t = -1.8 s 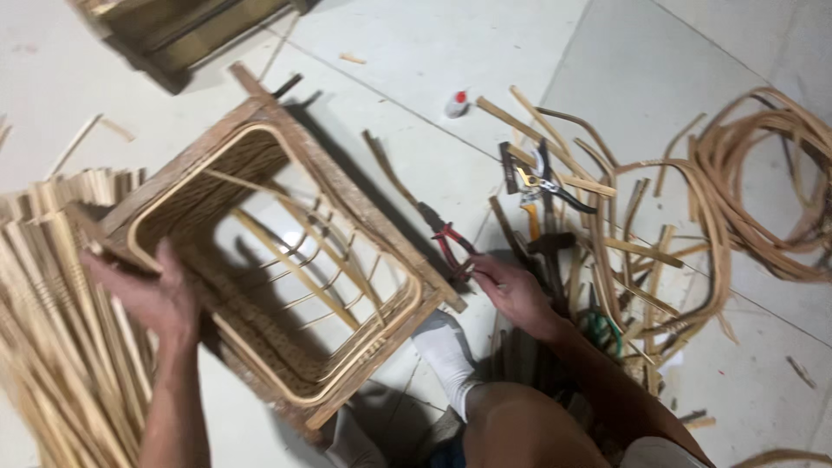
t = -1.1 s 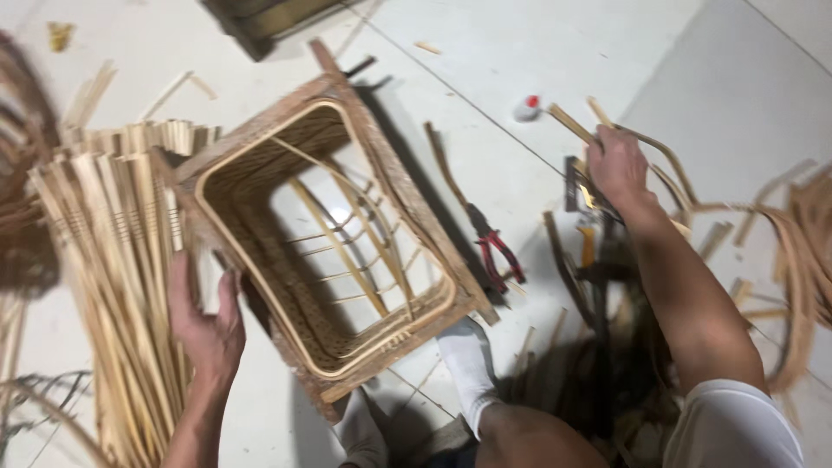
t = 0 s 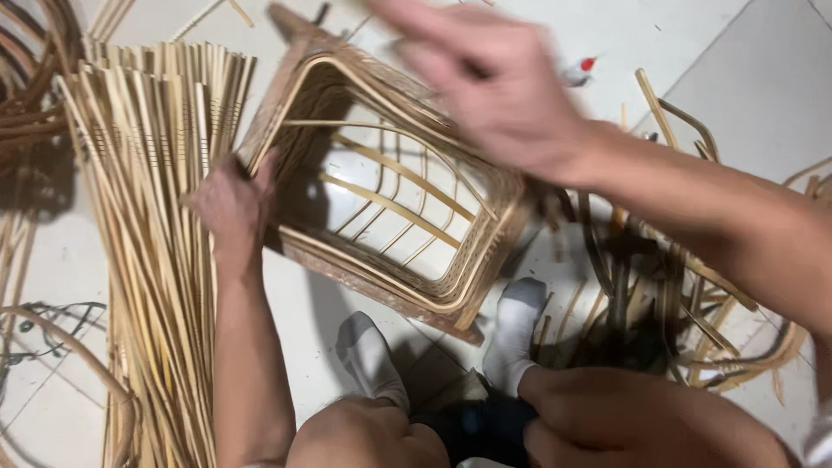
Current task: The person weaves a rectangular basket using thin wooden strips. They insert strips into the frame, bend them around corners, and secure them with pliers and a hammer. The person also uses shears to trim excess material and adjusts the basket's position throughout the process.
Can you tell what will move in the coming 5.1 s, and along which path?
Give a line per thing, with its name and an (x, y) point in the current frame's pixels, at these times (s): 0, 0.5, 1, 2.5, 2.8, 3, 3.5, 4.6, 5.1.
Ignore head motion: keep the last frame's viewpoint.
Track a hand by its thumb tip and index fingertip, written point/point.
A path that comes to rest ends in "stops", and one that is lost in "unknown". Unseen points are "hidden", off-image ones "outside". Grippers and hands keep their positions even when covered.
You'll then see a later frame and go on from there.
rectangular woven basket in wooden frame: (383, 182) (360, 220) (360, 225) hidden (333, 230) (338, 243) (359, 219) (363, 222) (354, 208)
flat tan wooden strip: (435, 45) (321, 198) (328, 201) (350, 207) stops
wide pale wooden strip: (659, 114) (659, 114) (659, 114) (659, 114) (659, 114) (667, 96) (660, 99) (342, 247) (350, 239)
left hand: (273, 155)/(239, 167) (246, 261)/(217, 258) (244, 258)/(213, 250) unknown
right hand: (413, 56)/(384, 10) (239, 247)/(214, 238) (252, 239)/(230, 233) (557, 168)/(550, 158) (710, 97)/(714, 84) (671, 83)/(682, 65) (615, 47)/(620, 26) (272, 275)/(247, 267) (278, 274)/(270, 271)

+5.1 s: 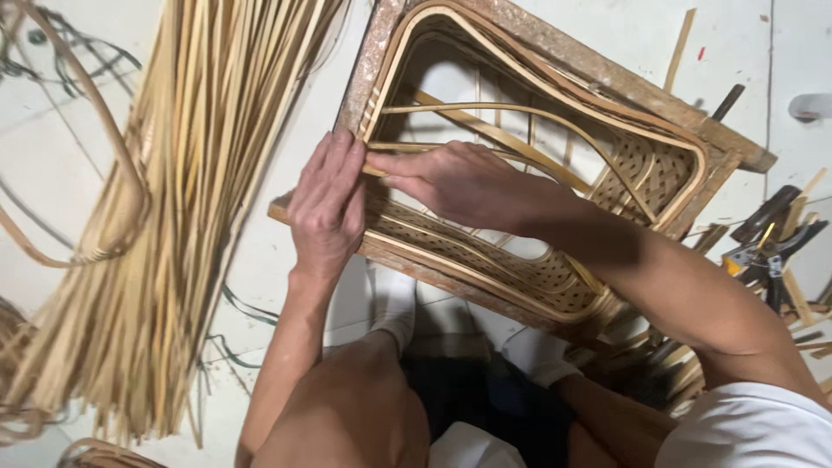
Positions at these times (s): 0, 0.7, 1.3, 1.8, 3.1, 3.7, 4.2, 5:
rectangular woven basket in wooden frame: (520, 162) (481, 192) (471, 161) (484, 173) (489, 178) (452, 175) (462, 165) (495, 187)
dark hammer: hidden hidden (671, 340) (737, 352) (730, 271) (645, 304) (677, 289) (735, 228)
wide pale wooden strip: (481, 189) (479, 207) (545, 201) stops
left hand: (354, 175)/(359, 142) (355, 184)/(333, 143) (367, 194)/(335, 169) (503, 298)/(512, 250) (511, 299)/(510, 272) (583, 283)/(571, 265) (576, 286)/(575, 265) (625, 139)/(601, 58)
right hand: (396, 189)/(376, 174) (422, 207)/(407, 175) (663, 331)/(681, 335) (742, 364)/(733, 348) (682, 257)/(681, 223) (645, 303)/(647, 290) (684, 280)/(677, 250) (728, 229)/(709, 206)

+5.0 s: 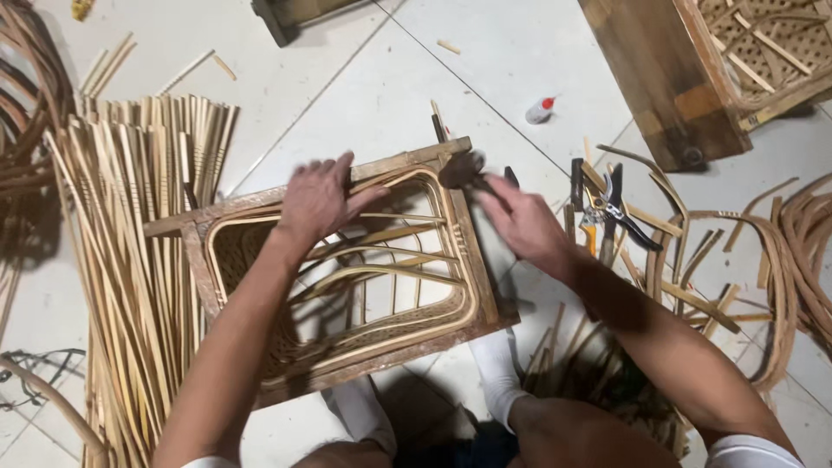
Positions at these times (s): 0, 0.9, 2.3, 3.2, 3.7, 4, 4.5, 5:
rectangular woven basket in wooden frame: (338, 273) (339, 270) (308, 286) (328, 268) (324, 268) (323, 265) (336, 268) (326, 273)
dark hammer: (494, 195) (582, 332) (558, 348) stops
thin short wooden strip: hidden hidden (476, 200) (448, 231) (447, 240) (437, 237) (434, 246) (431, 247)
left hand: (388, 191)/(348, 155) (368, 202)/(320, 183) (351, 211)/(303, 208) (418, 357)/(408, 306) (379, 351)/(398, 321) (384, 351)/(394, 332) (412, 314)/(415, 306) (380, 192)/(330, 187)
right hand: (489, 199)/(477, 190) (576, 328)/(586, 320) (473, 198)/(479, 191) (443, 177)/(434, 152) (426, 189)/(423, 163) (419, 203)/(412, 180) (407, 206)/(404, 185) (404, 207)/(400, 186)

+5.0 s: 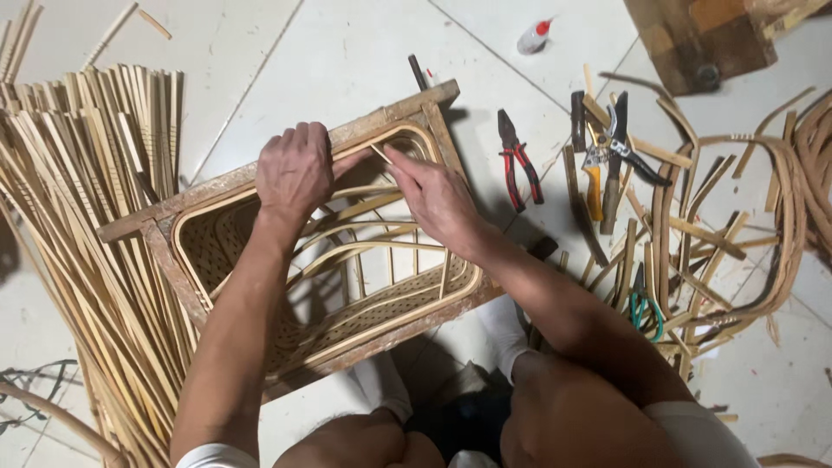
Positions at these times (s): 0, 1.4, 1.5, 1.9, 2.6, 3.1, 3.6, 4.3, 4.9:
short tan wooden strip: hidden (673, 193) (666, 177) (768, 81) (417, 204) (416, 208) (411, 213) (413, 216) (427, 214)
left hand: (367, 154)/(312, 155) (380, 239)/(356, 182) (398, 266)/(366, 197) (405, 295)/(379, 233) (398, 335)/(389, 327) (400, 333)/(392, 321) (414, 340)/(396, 316) (353, 162)/(305, 160) (354, 165)/(316, 159)
right hand: (393, 168)/(386, 145) (654, 160)/(650, 148) (644, 156)/(642, 149) (755, 113)/(767, 79) (398, 176)/(388, 136) (392, 175)/(386, 141) (388, 183)/(381, 150) (376, 181)/(365, 156) (401, 193)/(381, 144)

